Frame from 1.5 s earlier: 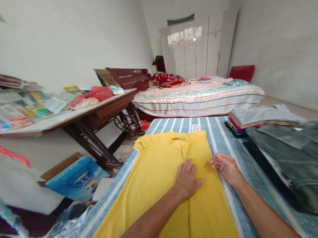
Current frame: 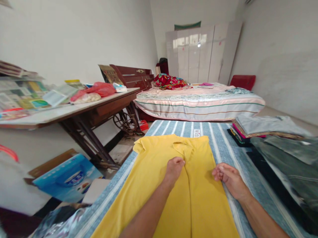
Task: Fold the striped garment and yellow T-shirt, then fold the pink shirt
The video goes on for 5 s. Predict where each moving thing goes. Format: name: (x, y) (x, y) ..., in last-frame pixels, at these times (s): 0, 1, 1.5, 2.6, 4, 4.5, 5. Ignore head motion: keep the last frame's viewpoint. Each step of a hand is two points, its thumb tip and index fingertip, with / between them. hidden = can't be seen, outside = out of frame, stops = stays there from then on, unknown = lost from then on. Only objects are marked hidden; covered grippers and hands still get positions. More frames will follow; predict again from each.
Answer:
yellow T-shirt: (171, 182) (175, 194) (174, 192) (174, 191) (170, 206) (170, 198) (169, 172)
left hand: (184, 162)/(185, 162) (187, 141)/(186, 142) (188, 136)/(189, 135) (181, 141)/(176, 136) outside outside (231, 199)/(223, 175)
right hand: (219, 167)/(216, 172) outside outside outside outside unknown

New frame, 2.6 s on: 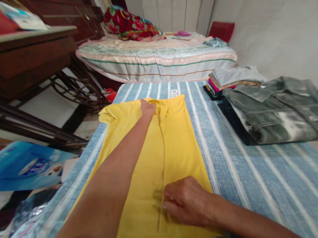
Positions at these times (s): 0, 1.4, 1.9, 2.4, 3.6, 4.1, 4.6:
yellow T-shirt: (152, 151) (149, 163) (148, 157) (145, 136) (158, 131) (158, 129) (156, 129)
left hand: (154, 105)/(148, 100) (172, 205)/(170, 181) (168, 189)/(169, 182) (200, 143)/(195, 128) (183, 92)/(180, 93) (177, 93)/(180, 94) (175, 96)/(180, 97)
right hand: (165, 206)/(170, 205) (228, 227)/(219, 216) unknown

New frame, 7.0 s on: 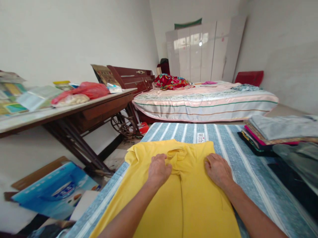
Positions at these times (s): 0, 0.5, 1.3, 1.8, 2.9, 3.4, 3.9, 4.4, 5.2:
yellow T-shirt: (170, 197) (170, 198) (171, 201) (171, 206) (167, 193) (170, 201) stops
left hand: (169, 165)/(167, 160) (166, 165)/(166, 163) (171, 169)/(167, 161) (171, 177)/(166, 166) (191, 179)/(189, 171) (167, 160)/(167, 158) (163, 154)/(166, 152) (167, 163)/(171, 153) (158, 152)/(162, 151)

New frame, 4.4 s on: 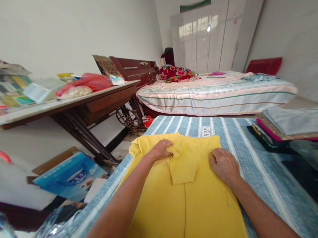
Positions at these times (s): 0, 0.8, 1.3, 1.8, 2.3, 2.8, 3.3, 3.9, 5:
yellow T-shirt: (173, 192) (173, 191) (173, 192) (174, 194) (175, 196) (174, 200) (173, 207) (170, 197) (163, 203)
left hand: (170, 155)/(174, 146) (160, 145)/(164, 143) (187, 163)/(181, 150) (203, 159)/(195, 147) (207, 151)/(200, 142) (191, 150)/(181, 142) (185, 162)/(174, 152) (187, 203)/(181, 178) (171, 232)/(170, 199)
right hand: (213, 156)/(213, 158) (213, 156)/(213, 157) (213, 156)/(213, 157) (213, 156)/(213, 158) (213, 156)/(213, 159) (214, 157)/(213, 159) (214, 159)/(213, 159) (207, 160)/(207, 157) (199, 199)/(202, 179)

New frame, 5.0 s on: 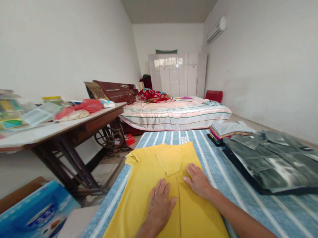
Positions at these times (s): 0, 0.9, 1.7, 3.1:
yellow T-shirt: (164, 188) (160, 173) (163, 173) (165, 178)
left hand: (173, 200)/(168, 186) (189, 170)/(182, 161) (191, 169)/(184, 161) (192, 167)/(184, 160)
right hand: (186, 179)/(186, 169) (189, 142)/(191, 141) (188, 149)/(186, 151) (188, 146)/(187, 146)

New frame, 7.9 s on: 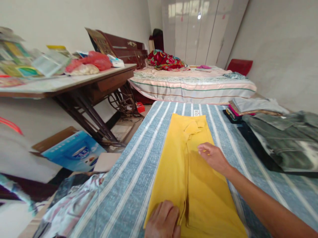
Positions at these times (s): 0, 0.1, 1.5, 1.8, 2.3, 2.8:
yellow T-shirt: (189, 160) (188, 161) (191, 165) (187, 155) (184, 144) (184, 141)
left hand: (172, 220)/(177, 220) (174, 221)/(179, 224) (175, 230)/(182, 233) (167, 170)/(172, 169) (167, 117)/(169, 116) (168, 115)/(170, 116)
right hand: (201, 151)/(198, 150) (197, 167)/(194, 167) (197, 231)/(185, 224) (194, 169)/(188, 166) (192, 125)/(193, 125) (191, 126)/(192, 128)

